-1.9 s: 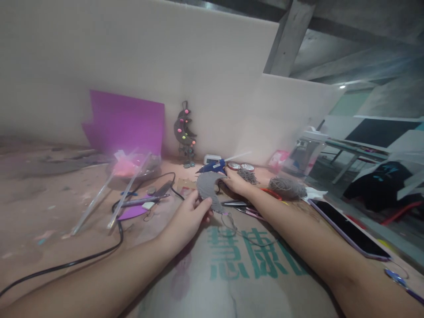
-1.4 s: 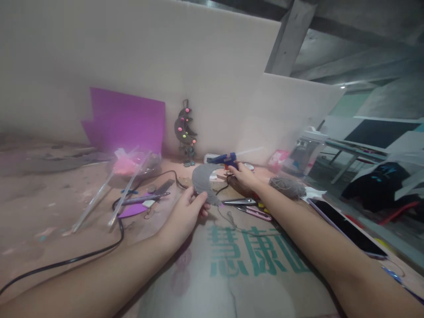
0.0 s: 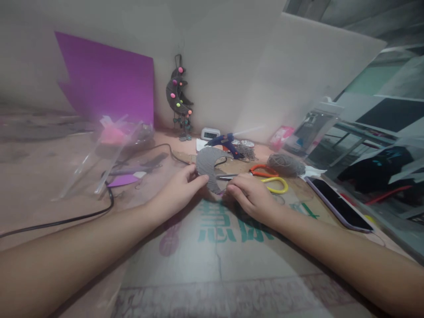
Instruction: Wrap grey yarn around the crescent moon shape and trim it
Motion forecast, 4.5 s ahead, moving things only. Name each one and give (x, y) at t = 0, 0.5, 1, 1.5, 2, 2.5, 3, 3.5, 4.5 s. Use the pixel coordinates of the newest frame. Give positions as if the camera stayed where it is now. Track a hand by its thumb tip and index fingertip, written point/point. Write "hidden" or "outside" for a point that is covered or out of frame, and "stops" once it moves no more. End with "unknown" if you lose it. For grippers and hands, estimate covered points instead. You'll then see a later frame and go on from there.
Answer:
grey yarn-wrapped crescent moon: (206, 163) (203, 162) (204, 163) (203, 164) (197, 154) (201, 160) stops
small pink-handled scissors: hidden hidden hidden hidden (240, 182) (241, 183) (222, 194) (224, 192) (225, 193)
left hand: (211, 177)/(209, 184) (208, 174)/(209, 178) (209, 174)/(207, 182) (208, 173)/(205, 179) (202, 168)/(201, 175) (203, 171)/(201, 178) (202, 172)/(202, 173) (200, 174)/(199, 173) (201, 176)/(201, 176)
right hand: (228, 186)/(232, 197) (231, 187)/(234, 197) (227, 187)/(227, 193) (233, 195)/(234, 191) (244, 167)/(240, 167) (246, 183)/(250, 185) (226, 203)/(219, 191) (227, 197)/(221, 187) (227, 197)/(219, 187)

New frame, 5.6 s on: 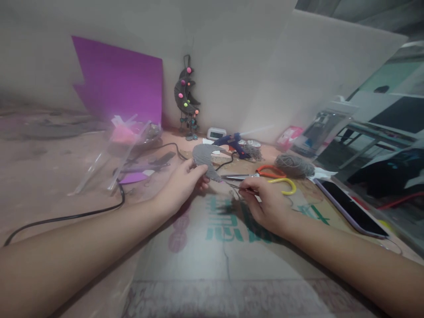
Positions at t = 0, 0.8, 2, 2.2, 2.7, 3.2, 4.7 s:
grey yarn-wrapped crescent moon: (202, 158) (222, 179) (223, 176) (223, 176) (221, 176) (217, 165) (222, 181)
small pink-handled scissors: (242, 188) (247, 200) (247, 197) (247, 197) (245, 199) (242, 177) (243, 175)
left hand: (208, 168)/(205, 171) (226, 177)/(214, 177) (230, 197)/(224, 191) (226, 198)/(225, 189) (213, 168)/(224, 182) (221, 177)/(222, 181) (224, 184)/(227, 181)
right hand: (244, 190)/(240, 189) (238, 197)/(226, 184) (236, 198)/(225, 180) (236, 199)/(225, 179) (233, 201)/(224, 180) (246, 169)/(246, 158) (235, 196)/(237, 201)

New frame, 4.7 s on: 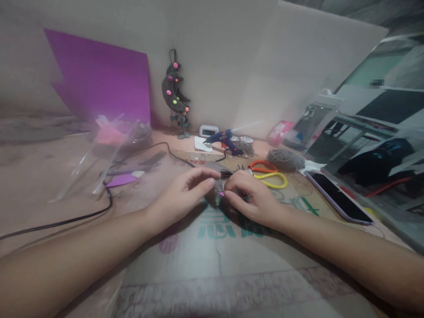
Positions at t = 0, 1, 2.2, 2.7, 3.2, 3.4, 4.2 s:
grey yarn-wrapped crescent moon: (213, 178) (214, 177) (214, 177) (210, 175) (202, 173) (202, 223) (202, 218)
left hand: (215, 181)/(219, 178) (217, 192)/(219, 180) (218, 190)/(219, 182) (208, 178)/(215, 170) (207, 176)/(214, 171) (215, 177)/(215, 179) (210, 177)/(211, 177)
right hand: (226, 193)/(229, 198) (228, 199)/(230, 204) (231, 186)/(226, 189) (238, 173)/(232, 173) (243, 170)/(235, 164) (244, 164)/(239, 162) (240, 166)/(236, 166)

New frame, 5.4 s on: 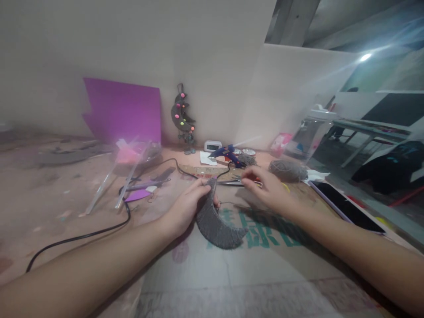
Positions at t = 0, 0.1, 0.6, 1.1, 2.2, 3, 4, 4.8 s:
grey yarn-wrapped crescent moon: (210, 223) (209, 221) (208, 226) (204, 234) (202, 243) (202, 242) (204, 233) (208, 230)
small pink-handled scissors: (236, 180) (236, 180) (236, 180) (236, 180) (236, 180) (236, 180) (236, 180) (256, 176)
left hand: (211, 186)/(213, 194) (209, 186)/(211, 193) (214, 188)/(211, 191) (223, 192)/(225, 190) (226, 200)/(226, 205) (225, 199)/(224, 202) (221, 194)/(218, 197) (219, 196)/(222, 194)
right hand: (241, 181)/(241, 181) (229, 205)/(227, 195) (260, 159)/(257, 167) (245, 185)/(241, 187) (236, 198)/(232, 197) (243, 176)/(247, 180) (251, 169)/(248, 170) (254, 166)/(249, 160)

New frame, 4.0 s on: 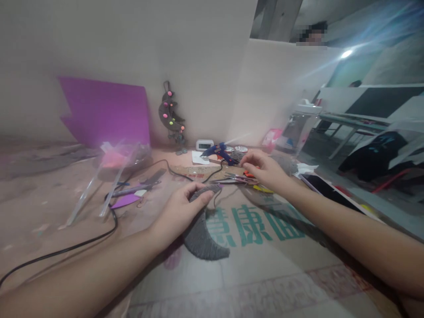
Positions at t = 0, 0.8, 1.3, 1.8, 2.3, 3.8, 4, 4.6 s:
grey yarn-wrapped crescent moon: (197, 237) (201, 232) (198, 227) (200, 228) stops
small pink-handled scissors: (233, 177) (246, 175) (227, 191) (227, 196) (227, 198) (234, 178) stops
left hand: (213, 195)/(211, 198) (211, 196)/(214, 195) (203, 193)/(211, 193) (204, 195)/(212, 194) (205, 196)/(214, 195) (208, 197)/(209, 183) (207, 196)/(208, 186) (210, 197)/(212, 193)
right hand: (243, 167)/(240, 168) (245, 163)/(241, 158) (234, 196)/(222, 182) (233, 201)/(220, 187) (231, 201)/(219, 191) (238, 183)/(228, 176) stops

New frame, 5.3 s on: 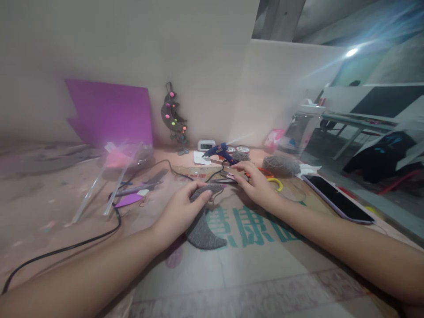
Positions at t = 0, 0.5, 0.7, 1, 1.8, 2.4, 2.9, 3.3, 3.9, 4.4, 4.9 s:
grey yarn-wrapped crescent moon: (198, 229) (196, 235) (196, 237) (195, 237) (194, 243) stops
left hand: (211, 191)/(212, 192) (214, 197)/(216, 199) (215, 198)/(217, 200) (216, 197)/(217, 201) (218, 200)/(216, 209) stops
right hand: (236, 176)/(232, 170) (231, 196)/(225, 192) (229, 196)/(225, 192) (229, 198)/(227, 192) (228, 200)/(226, 199) (227, 202)/(224, 199) (228, 202)/(229, 199) (228, 201)/(227, 199) (240, 180)/(240, 188) (236, 182)/(236, 183) (239, 185)/(235, 187)

